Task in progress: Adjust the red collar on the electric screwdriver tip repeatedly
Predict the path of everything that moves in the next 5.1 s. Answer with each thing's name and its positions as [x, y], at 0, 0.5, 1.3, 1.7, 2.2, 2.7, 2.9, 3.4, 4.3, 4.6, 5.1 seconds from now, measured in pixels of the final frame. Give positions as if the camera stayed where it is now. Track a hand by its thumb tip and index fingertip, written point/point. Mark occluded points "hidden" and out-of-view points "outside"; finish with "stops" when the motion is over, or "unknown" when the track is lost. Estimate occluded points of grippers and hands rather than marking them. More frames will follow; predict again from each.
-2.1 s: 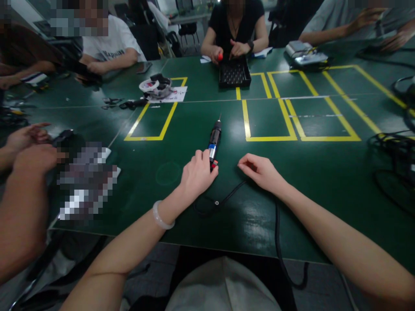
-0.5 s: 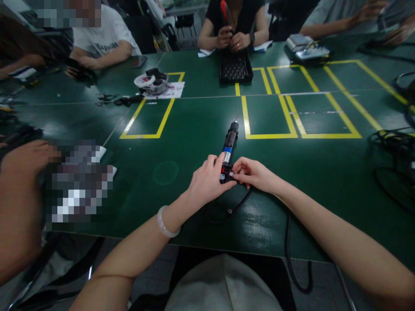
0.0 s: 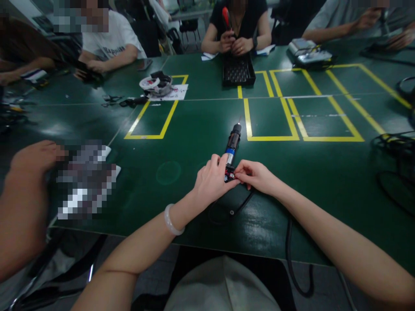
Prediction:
black corded electric screwdriver: [231, 151] [225, 149] [150, 125] [147, 124] [154, 126] [201, 139] [219, 144] [237, 152] stops
left hand: [237, 179]/[228, 157] [223, 175]/[220, 153] [152, 142]/[144, 133] [151, 141]/[139, 131] [157, 140]/[150, 138] [202, 159]/[196, 149] [218, 164]/[213, 152] [237, 182]/[233, 156] [234, 182]/[233, 155] [238, 184]/[234, 156] [238, 177]/[234, 156]
right hand: [234, 177]/[236, 177] [244, 164]/[244, 164] [245, 163]/[245, 165] [244, 164]/[244, 166] [243, 164]/[243, 166] [245, 159]/[248, 167] [239, 167]/[237, 168] [237, 169]/[240, 171] [238, 180]/[239, 173] [239, 179]/[241, 176] [240, 174]/[241, 172]

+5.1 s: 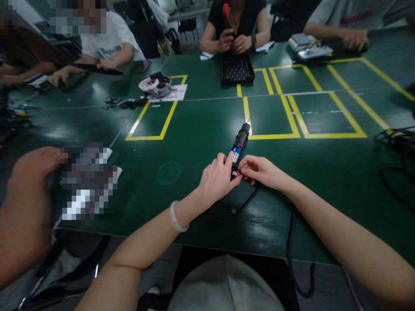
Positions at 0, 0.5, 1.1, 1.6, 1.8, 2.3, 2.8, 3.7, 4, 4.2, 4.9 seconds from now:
black corded electric screwdriver: [238, 149] [224, 145] [168, 130] [151, 124] [151, 124] [160, 130] [216, 143] [232, 152] stops
left hand: [238, 176]/[233, 155] [223, 171]/[220, 149] [170, 147]/[162, 134] [152, 140]/[143, 131] [157, 142]/[142, 131] [163, 145]/[156, 140] [215, 166]/[210, 153] [230, 182]/[229, 156] [230, 182]/[228, 155] [230, 182]/[228, 156] [233, 177]/[229, 154]
right hand: [240, 173]/[240, 171] [244, 163]/[246, 165] [244, 162]/[246, 164] [243, 164]/[244, 165] [243, 163]/[243, 166] [243, 162]/[244, 165] [239, 168]/[234, 164] [234, 177]/[235, 173] [235, 178]/[235, 176] [236, 180]/[235, 178] [243, 173]/[237, 173]

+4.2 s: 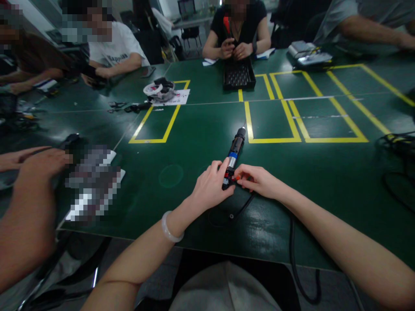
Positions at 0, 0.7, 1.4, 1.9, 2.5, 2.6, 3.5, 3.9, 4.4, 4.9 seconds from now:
black corded electric screwdriver: [234, 155] [235, 154] [175, 139] [152, 129] [151, 128] [152, 129] [223, 150] [230, 154] stops
left hand: [232, 185]/[230, 159] [235, 180]/[231, 157] [175, 156]/[168, 143] [154, 146]/[146, 139] [153, 144]/[144, 138] [153, 143]/[146, 140] [224, 173]/[220, 157] [235, 185]/[229, 158] stops
right hand: [238, 183]/[236, 181] [245, 176]/[239, 176] [246, 169]/[243, 168] [245, 169]/[243, 170] [245, 170]/[243, 170] [244, 170]/[243, 170] [237, 173]/[228, 168] [236, 175]/[239, 177] [236, 180]/[236, 176] [235, 182]/[236, 177]

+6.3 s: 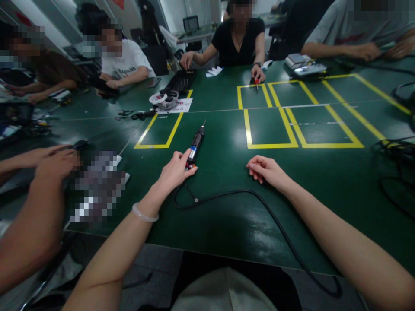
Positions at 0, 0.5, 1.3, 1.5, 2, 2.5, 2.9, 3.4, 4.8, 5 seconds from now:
black corded electric screwdriver: [195, 149] [160, 137] [160, 136] [170, 139] [213, 151] [232, 159] [232, 160] [233, 159] [176, 142] [165, 137]
left hand: [196, 168]/[191, 151] [162, 151]/[155, 142] [161, 148]/[156, 144] [171, 153]/[165, 148] [212, 172]/[208, 157] [235, 186]/[230, 164] [235, 189]/[230, 164] [235, 190]/[230, 164] [177, 159]/[171, 145] [165, 154]/[158, 143]
right hand: [247, 165]/[249, 167] [246, 167]/[248, 169] [246, 167]/[247, 170] [245, 167]/[247, 170] [239, 173]/[239, 175] [232, 181]/[235, 181] [235, 179]/[239, 178] [235, 187]/[239, 183] [247, 166]/[248, 168] [247, 167]/[248, 168]

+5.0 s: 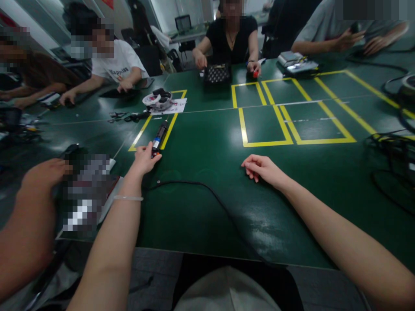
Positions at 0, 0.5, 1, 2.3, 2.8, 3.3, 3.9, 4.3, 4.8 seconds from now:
black corded electric screwdriver: [160, 138] [153, 136] [152, 136] [227, 158] [227, 158] [227, 159] [228, 158] [224, 157] [193, 149]
left hand: [160, 155]/[153, 145] [155, 152]/[145, 142] [154, 149]/[147, 145] [231, 184]/[225, 163] [231, 186]/[224, 162] [233, 187]/[224, 162] [233, 182]/[226, 163] [225, 181]/[220, 160] [195, 168]/[189, 152]
right hand: [243, 166]/[243, 167] [241, 165]/[242, 167] [241, 166]/[242, 168] [229, 179]/[231, 179] [231, 179]/[233, 176] [229, 184]/[233, 178] [232, 182]/[233, 179] [241, 168]/[241, 166] [243, 164]/[243, 165]

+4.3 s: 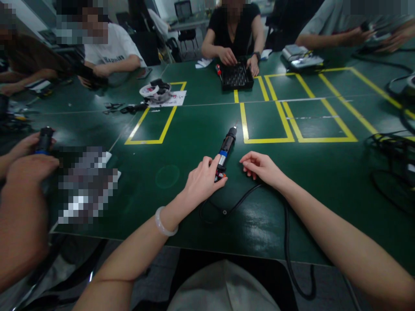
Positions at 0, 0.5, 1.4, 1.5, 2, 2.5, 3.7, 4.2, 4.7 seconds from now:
black corded electric screwdriver: [225, 153] [192, 144] [153, 129] [153, 129] [158, 131] [192, 143] [230, 155] stops
left hand: [224, 178]/[220, 156] [194, 164]/[188, 147] [158, 144]/[145, 133] [161, 146]/[145, 134] [161, 144]/[155, 141] [195, 161]/[188, 152] [231, 183]/[226, 160] stops
right hand: [242, 164]/[241, 163] [244, 161]/[244, 162] [242, 162]/[243, 164] [242, 163]/[243, 164] [242, 163]/[243, 165] [241, 161]/[243, 169] [230, 175]/[234, 174] [231, 181]/[233, 179] [237, 179]/[235, 179]

